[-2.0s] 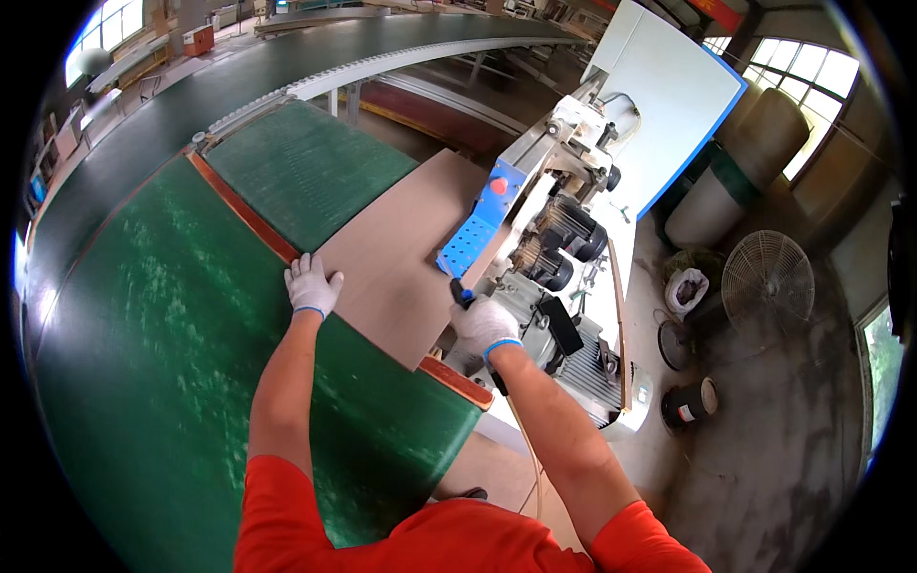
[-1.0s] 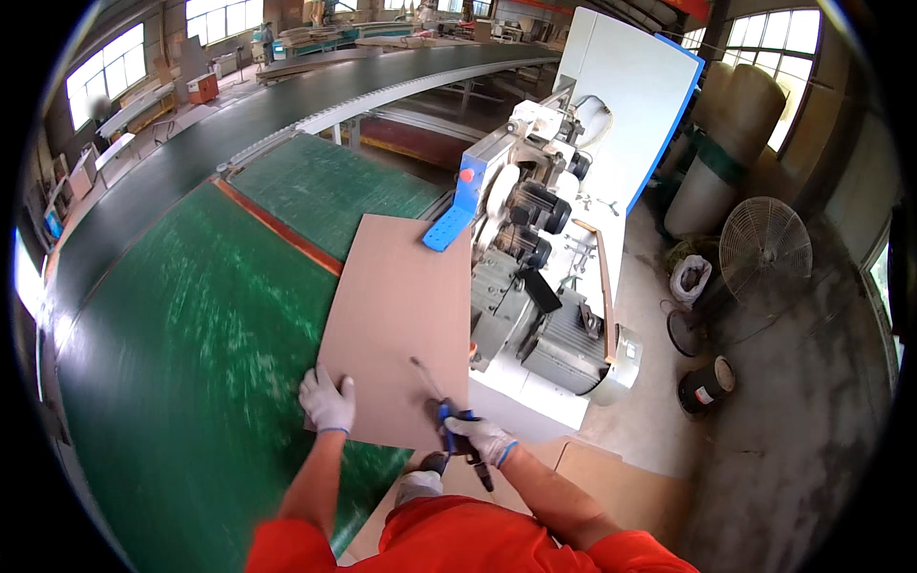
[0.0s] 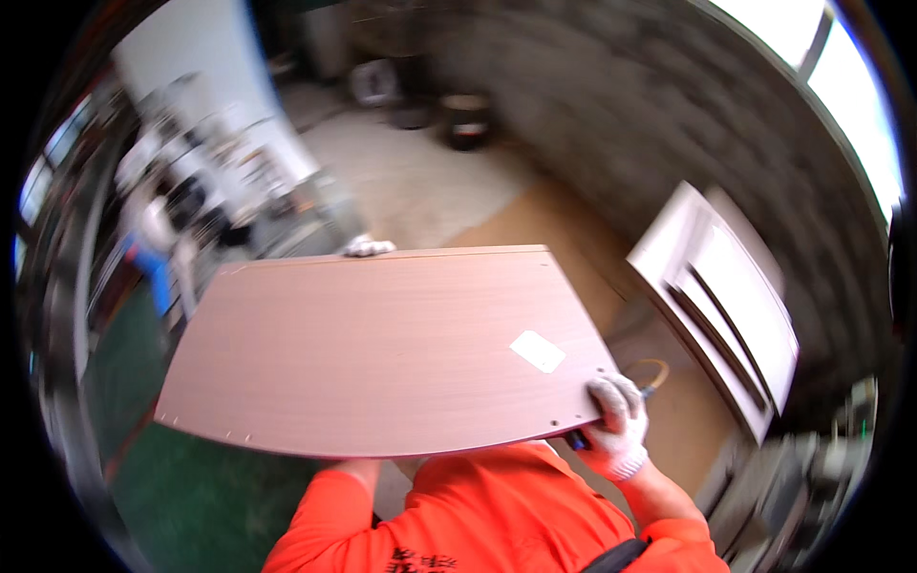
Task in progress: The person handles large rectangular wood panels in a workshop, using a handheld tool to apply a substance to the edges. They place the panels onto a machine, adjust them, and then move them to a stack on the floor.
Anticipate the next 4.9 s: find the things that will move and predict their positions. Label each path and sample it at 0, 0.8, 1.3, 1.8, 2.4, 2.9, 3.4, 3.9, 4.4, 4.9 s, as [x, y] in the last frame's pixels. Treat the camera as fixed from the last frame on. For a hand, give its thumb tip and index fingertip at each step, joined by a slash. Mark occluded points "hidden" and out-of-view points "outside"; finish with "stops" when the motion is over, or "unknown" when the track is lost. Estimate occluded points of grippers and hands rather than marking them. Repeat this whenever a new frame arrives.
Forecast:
blue and black air blow gun with hose: [579, 437] [625, 478] [647, 432] [636, 412] [561, 395] [459, 374] [376, 349] [366, 357] [273, 317] [233, 309]
large brown wood panel with white label: [384, 351] [623, 353] [636, 346] [683, 307] stops
long brown wood panel with white label: hidden hidden hidden hidden hidden [119, 298] [119, 298] [119, 298] [119, 298] [142, 337]
left hand: [330, 255]/[362, 230] [576, 271]/[606, 278] [558, 300]/[583, 300] [563, 332]/[569, 340] [401, 339]/[403, 338] [233, 407]/[220, 406] [187, 442]/[180, 445] [205, 464]/[196, 471] [209, 424]/[200, 438] [177, 384]/[166, 394]
right hand: [572, 428]/[582, 416] [627, 468]/[636, 472] [646, 436]/[653, 434] [630, 427]/[633, 433] [587, 412]/[582, 408] [504, 347]/[514, 342] [383, 369]/[397, 362] [371, 370]/[384, 363] [280, 327]/[285, 325] [234, 319]/[245, 318]

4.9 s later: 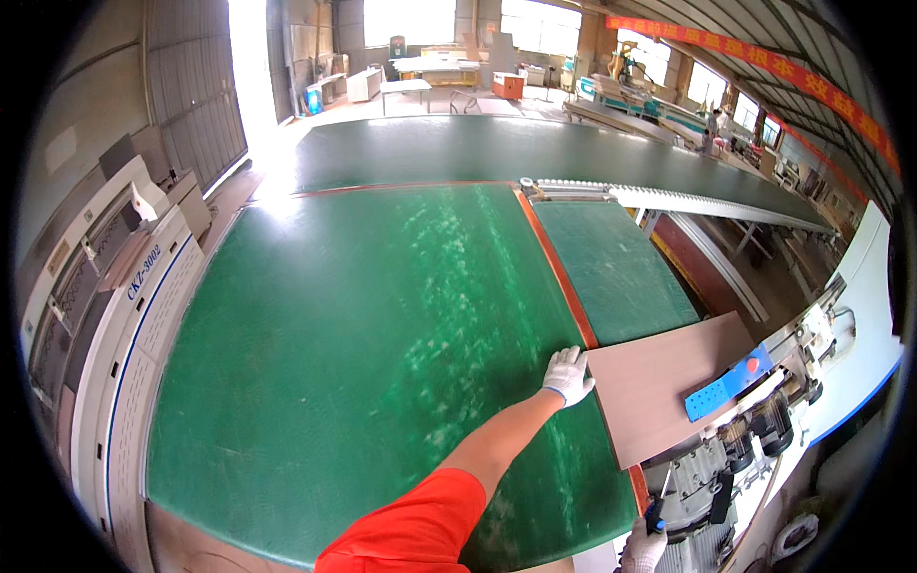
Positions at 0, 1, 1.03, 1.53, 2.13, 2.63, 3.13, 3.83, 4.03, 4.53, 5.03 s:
blue and black air blow gun with hose: [653, 516] [562, 562] [562, 564] outside outside outside outside hidden hidden [149, 545] [105, 425]
long brown wood panel with white label: [671, 384] [604, 446] [604, 452] outside outside outside outside outside [174, 551] [91, 461] [85, 409]
left hand: [591, 379]/[583, 354] [519, 395]/[505, 385] [513, 402]/[499, 392] [416, 544]/[408, 514] [322, 563]/[342, 549] outside/[344, 570] outside outside outside/[245, 572] [126, 502]/[131, 498] [92, 439]/[94, 432]
right hand: [643, 517]/[637, 527] [558, 550]/[548, 551] [555, 553]/[546, 553] outside outside outside outside unknown

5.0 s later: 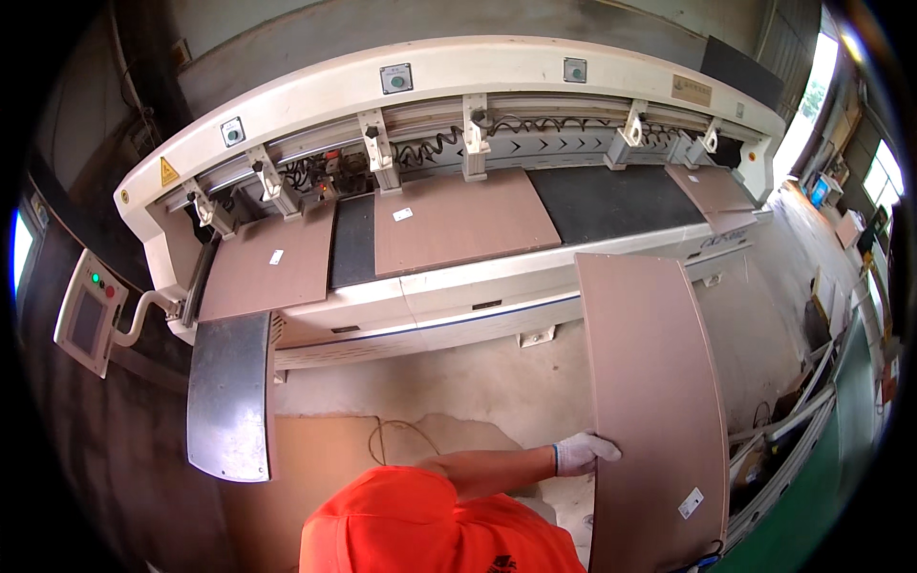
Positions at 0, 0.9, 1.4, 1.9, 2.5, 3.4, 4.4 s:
blue and black air blow gun with hose: [702, 563] [774, 394] [718, 255] [737, 337] [653, 529] [592, 439] [499, 283]
long brown wood panel with white label: [653, 408] [721, 313] [711, 196] stops
left hand: [615, 456]/[628, 449] [705, 275]/[712, 278] [668, 199]/[677, 208] [687, 211]/[683, 210] [712, 381]/[710, 376] [699, 452]/[707, 442] [463, 470]/[463, 472]
right hand: [698, 572]/[696, 562] [774, 390]/[773, 393] [715, 252]/[714, 257] [732, 331]/[725, 336] [654, 518]/[646, 517] [608, 437]/[595, 432] [497, 294]/[500, 298]

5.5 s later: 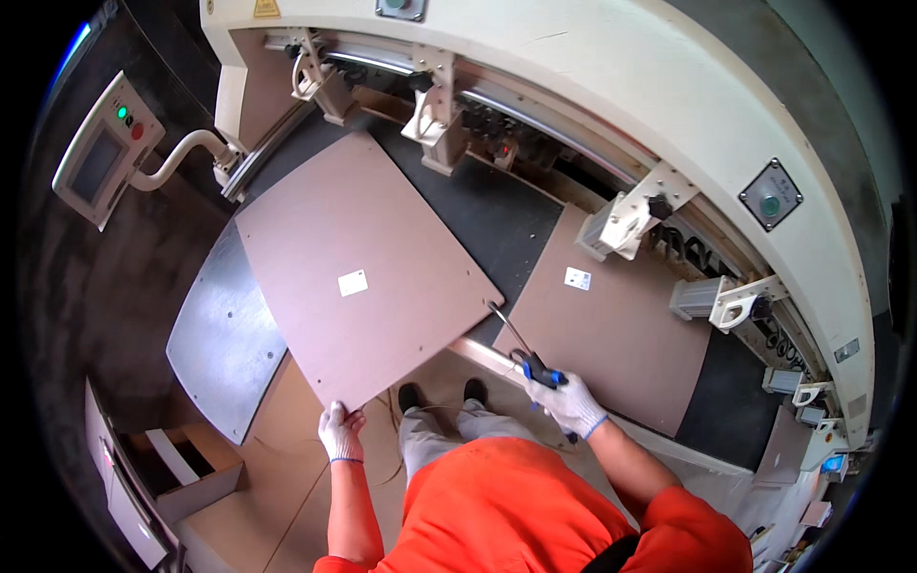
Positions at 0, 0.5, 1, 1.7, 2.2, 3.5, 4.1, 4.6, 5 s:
blue and black air blow gun with hose: [536, 370] [407, 384] [389, 377] [450, 288] [460, 352] [412, 322] [450, 108] [529, 300] [622, 499]
wide brown drilled wood panel: [361, 265] [317, 297] [312, 294] [321, 311] [309, 294] [351, 194] [355, 194] [363, 197] [372, 199]
left hand: [334, 401]/[340, 403] [291, 422]/[302, 413] [289, 410]/[298, 406] [302, 439]/[310, 440] [221, 361]/[226, 359] [349, 294]/[352, 238] [374, 301]/[371, 258] [376, 298]/[374, 255] [403, 310]/[411, 287]
right hand: [527, 386]/[536, 391] [405, 402]/[439, 362] [387, 394]/[393, 402] [449, 305]/[459, 302] [448, 371]/[464, 365] [401, 332]/[410, 333] [435, 121]/[468, 126] [508, 316]/[535, 325] [602, 497]/[596, 510]

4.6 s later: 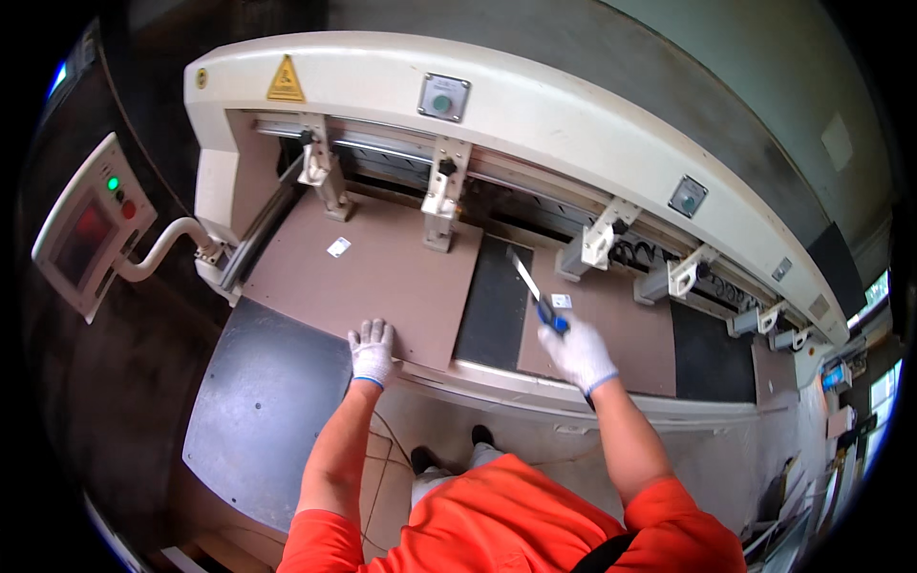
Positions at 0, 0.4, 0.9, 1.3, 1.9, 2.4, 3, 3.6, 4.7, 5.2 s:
blue and black air blow gun with hose: [550, 315] [659, 451] [668, 427] [669, 406] [680, 420] [697, 380] [685, 391] [668, 361] [663, 385] [598, 463]
rectangular brown drilled wood panel: [605, 324] [605, 324] [632, 346] [633, 384] [629, 399] [622, 389] [622, 376] [609, 345] [597, 328] [597, 328]
left hand: [397, 363]/[388, 325] [430, 365]/[432, 344] [541, 400]/[520, 390] [574, 449]/[566, 450] [596, 485]/[562, 476] [576, 472]/[541, 465] [566, 443]/[532, 444] [604, 403]/[585, 392] [587, 448]/[559, 448] [534, 560]/[525, 567]
right hand: [541, 329]/[557, 333] [644, 456]/[644, 469] [662, 432]/[661, 438] [669, 417]/[671, 421] [673, 428]/[677, 430] [689, 385]/[691, 385] [679, 400]/[681, 397] [662, 372]/[665, 370] [657, 394]/[655, 397] [599, 479]/[600, 475]

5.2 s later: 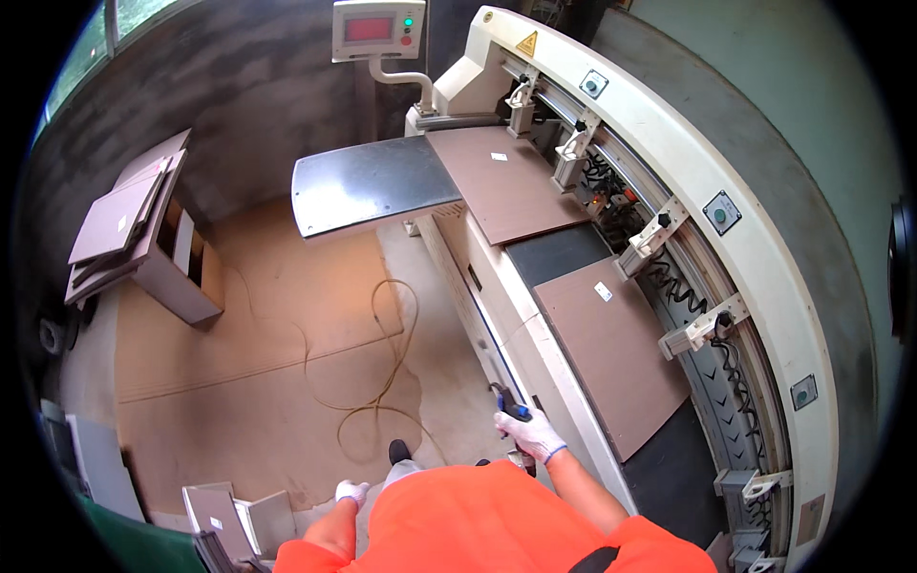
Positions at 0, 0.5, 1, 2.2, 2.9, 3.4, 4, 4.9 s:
blue and black air blow gun with hose: [512, 407] [486, 354] [505, 278] [517, 268] [515, 282] [451, 245] [422, 267] [424, 264]
wide brown drilled wood panel: [504, 179] [504, 179] [504, 179] [490, 176] [486, 190] [464, 198] [441, 195] [436, 195]
left hand: [368, 484]/[355, 485] [357, 424]/[353, 424] [429, 244]/[422, 234] [449, 155]/[443, 139] [436, 162]/[430, 143] [405, 158]/[402, 140] [350, 255]/[355, 223] [357, 270]/[359, 263]
right hand: [498, 419]/[502, 425] [467, 360]/[472, 369] [494, 278]/[494, 285] [511, 265]/[505, 271] [511, 280]/[506, 286] [444, 238]/[445, 249] [408, 258]/[414, 261] [406, 258]/[422, 254]

